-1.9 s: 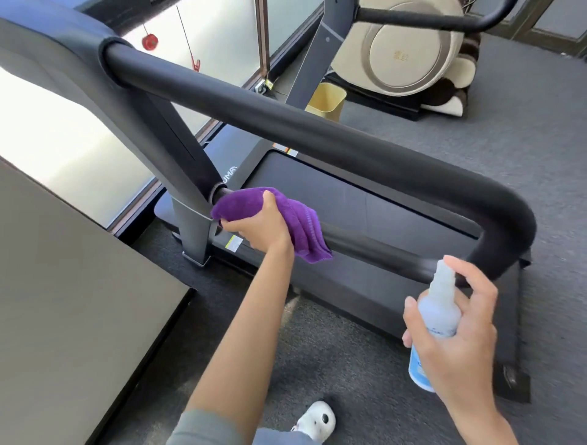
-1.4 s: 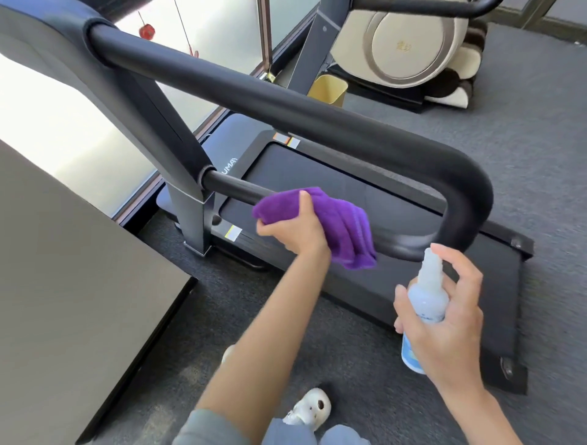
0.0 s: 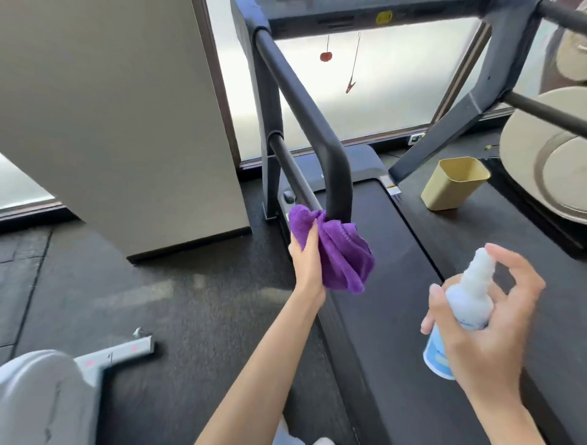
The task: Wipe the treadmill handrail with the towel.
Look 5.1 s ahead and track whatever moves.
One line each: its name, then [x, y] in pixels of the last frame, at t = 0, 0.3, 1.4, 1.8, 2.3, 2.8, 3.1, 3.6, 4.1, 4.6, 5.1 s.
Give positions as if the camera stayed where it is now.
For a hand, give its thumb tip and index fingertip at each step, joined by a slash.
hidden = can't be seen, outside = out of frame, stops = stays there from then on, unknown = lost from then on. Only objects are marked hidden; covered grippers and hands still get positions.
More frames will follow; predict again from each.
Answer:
purple towel: [336, 249] [346, 190] [315, 139] [323, 153] [305, 114] [279, 68] [275, 57] [299, 88] [332, 133] [324, 132] [287, 76]
white spray bottle with blue label: [463, 313] [451, 282] [387, 128] [428, 48] outside outside outside outside [321, 3] [323, 14] outside
left hand: [324, 219]/[322, 218] [347, 161]/[325, 149] [334, 93]/[289, 85] [332, 90]/[290, 119] [310, 67]/[268, 97] [286, 23]/[253, 61] [284, 26]/[250, 51] [308, 60]/[278, 83] [338, 108]/[296, 121] [327, 96]/[293, 114] [294, 38]/[264, 69]
right hand: [424, 290]/[483, 253] [421, 264]/[478, 219] [366, 122]/[387, 69] [392, 64]/outside [333, 8]/outside outside outside outside [304, 26]/outside [306, 36]/outside outside

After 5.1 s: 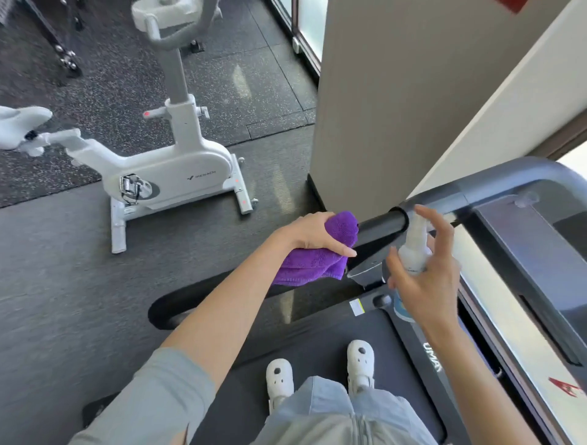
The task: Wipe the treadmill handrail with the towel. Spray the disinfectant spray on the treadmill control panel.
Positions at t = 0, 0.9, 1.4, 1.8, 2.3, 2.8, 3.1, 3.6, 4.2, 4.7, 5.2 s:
purple towel: [319, 256] [207, 295] [303, 258] [375, 230] [416, 207] [439, 200] [444, 201] [442, 203] [432, 211] [453, 203] [475, 190]
white spray bottle with blue label: [412, 265] [346, 283] [417, 311] [524, 276] [527, 232] [577, 231] outside [569, 215] [571, 218] [582, 220] outside
left hand: [359, 254]/[345, 231] [237, 298]/[228, 257] [346, 251]/[321, 217] [420, 204]/[388, 185] [453, 174]/[412, 167] [481, 169]/[441, 163] [491, 176]/[447, 170] [488, 178]/[444, 166] [467, 202]/[440, 175] [497, 200]/[466, 163] [530, 192]/[511, 151]
right hand: [394, 253]/[411, 212] [331, 271]/[336, 234] [399, 290]/[424, 258] [500, 263]/[539, 227] [513, 220]/[523, 188] [554, 218]/outside outside [552, 201]/outside [548, 210]/outside [550, 210]/outside [571, 217]/outside

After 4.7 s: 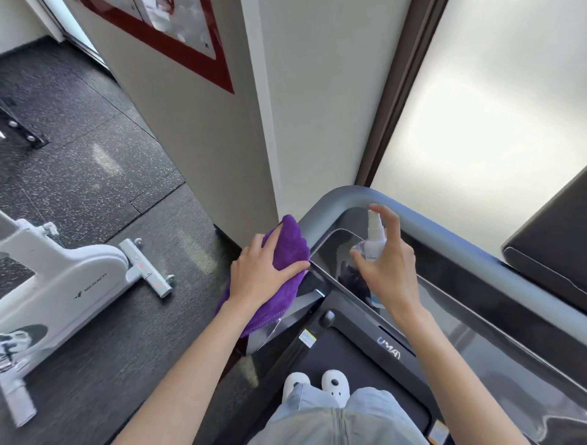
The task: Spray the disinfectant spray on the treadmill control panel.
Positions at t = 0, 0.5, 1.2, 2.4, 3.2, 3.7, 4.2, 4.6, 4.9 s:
purple towel: [278, 275] [302, 241] [330, 215] [307, 252] [282, 275] [285, 278] [337, 303] [331, 337] [317, 341]
white spray bottle with blue label: [374, 254] [392, 254] [421, 268] [410, 257] [353, 234] [404, 289] [462, 360] [437, 345] [411, 328]
left hand: [306, 262]/[279, 224] [342, 227]/[314, 192] [370, 197]/[352, 171] [324, 238]/[316, 209] [297, 257]/[279, 236] [296, 259]/[282, 232] [357, 291]/[346, 257] [351, 319]/[333, 282] [341, 325]/[325, 287]
right hand: [354, 249]/[369, 209] [371, 248]/[390, 207] [396, 258]/[425, 218] [394, 251]/[413, 209] [342, 235]/[349, 195] [392, 285]/[415, 232] [443, 338]/[476, 301] [428, 332]/[441, 287] [403, 317]/[415, 273]

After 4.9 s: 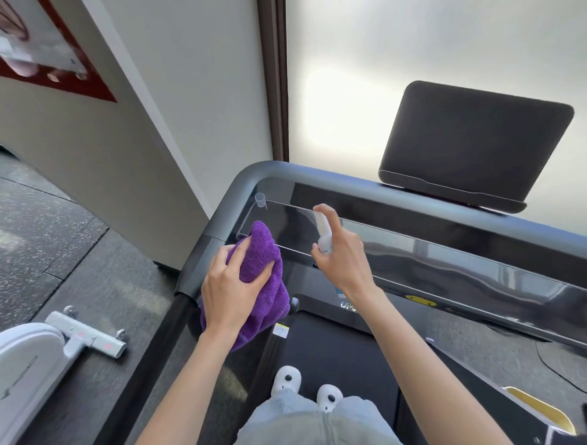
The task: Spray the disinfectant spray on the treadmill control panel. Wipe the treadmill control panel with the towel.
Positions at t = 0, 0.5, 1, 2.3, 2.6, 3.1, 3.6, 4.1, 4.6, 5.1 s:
purple towel: [258, 284] [262, 281] [281, 274] [344, 280] [368, 289] [402, 299] [437, 312] [426, 309] [296, 238] [317, 233]
white spray bottle with blue label: [327, 247] [340, 254] [376, 259] [462, 302] [506, 317] [577, 352] outside outside [403, 274] [401, 274]
left hand: [272, 264]/[251, 240] [277, 260]/[261, 235] [295, 254]/[283, 230] [362, 260]/[350, 235] [387, 270]/[377, 243] [423, 284]/[414, 254] [463, 302]/[455, 270] [449, 297]/[438, 264] [313, 224]/[298, 200] [351, 225]/[338, 201]
right hand: [319, 241]/[316, 204] [330, 247]/[331, 209] [361, 241]/[373, 210] [452, 292]/[465, 253] [494, 301]/[511, 270] [561, 330]/outside outside [573, 328]/outside [390, 265]/[403, 215] [391, 263]/[402, 225]

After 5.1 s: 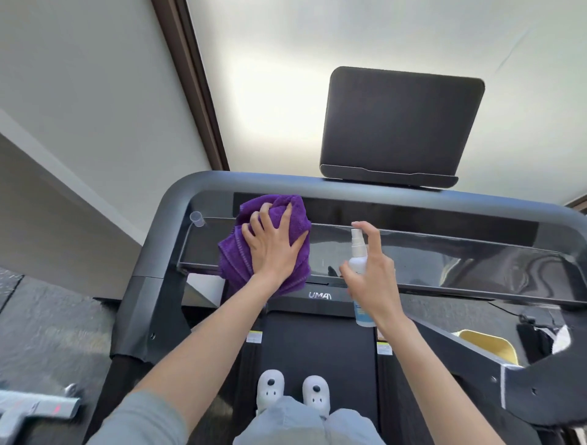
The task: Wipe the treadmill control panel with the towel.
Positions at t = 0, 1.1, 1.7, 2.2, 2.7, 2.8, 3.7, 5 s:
purple towel: [269, 244] [279, 248] [255, 245] [282, 239] [272, 245] [284, 253] [324, 236] [409, 256]
white spray bottle with blue label: [360, 273] [358, 262] [355, 255] [364, 261] [397, 252] [403, 253] [440, 242] [528, 263]
left hand: [303, 229]/[285, 205] [312, 243]/[298, 217] [287, 245]/[279, 216] [316, 238]/[309, 207] [303, 235]/[280, 210] [316, 243]/[293, 219] [353, 215]/[317, 197] [450, 258]/[435, 225]
right hand: [349, 263]/[353, 223] [344, 250]/[354, 216] [344, 243]/[350, 207] [353, 248]/[363, 215] [383, 242]/[392, 207] [388, 242]/[399, 208] [422, 233]/[433, 200] [506, 249]/[531, 220]

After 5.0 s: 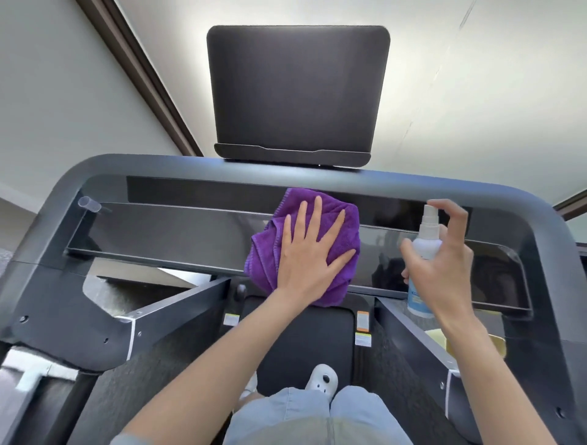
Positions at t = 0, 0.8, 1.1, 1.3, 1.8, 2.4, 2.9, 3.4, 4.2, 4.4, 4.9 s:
purple towel: [305, 246] [369, 220] [366, 240] [419, 231] [433, 243] [460, 254] [460, 257] [427, 249] [344, 238] [288, 232] [168, 222]
white spray bottle with blue label: [425, 258] [471, 270] [496, 296] [520, 300] [542, 328] [572, 339] outside [574, 348] [447, 310] [383, 300] [267, 284]
left hand: [351, 249]/[341, 211] [413, 242]/[424, 207] [402, 267]/[425, 236] [460, 262]/[479, 231] [473, 279]/[497, 249] [508, 291]/[538, 264] [506, 297]/[539, 269] [469, 284]/[497, 258] [369, 269]/[398, 243] [311, 263]/[339, 236] [190, 249]/[215, 222]
right hand: [407, 241]/[429, 205] [455, 247]/[491, 218] [479, 272]/[518, 245] [504, 275]/[552, 249] [527, 300]/[582, 278] [555, 307]/outside [578, 334]/outside [556, 315]/outside [435, 281]/[478, 255] [377, 273]/[407, 244] [269, 259]/[277, 230]

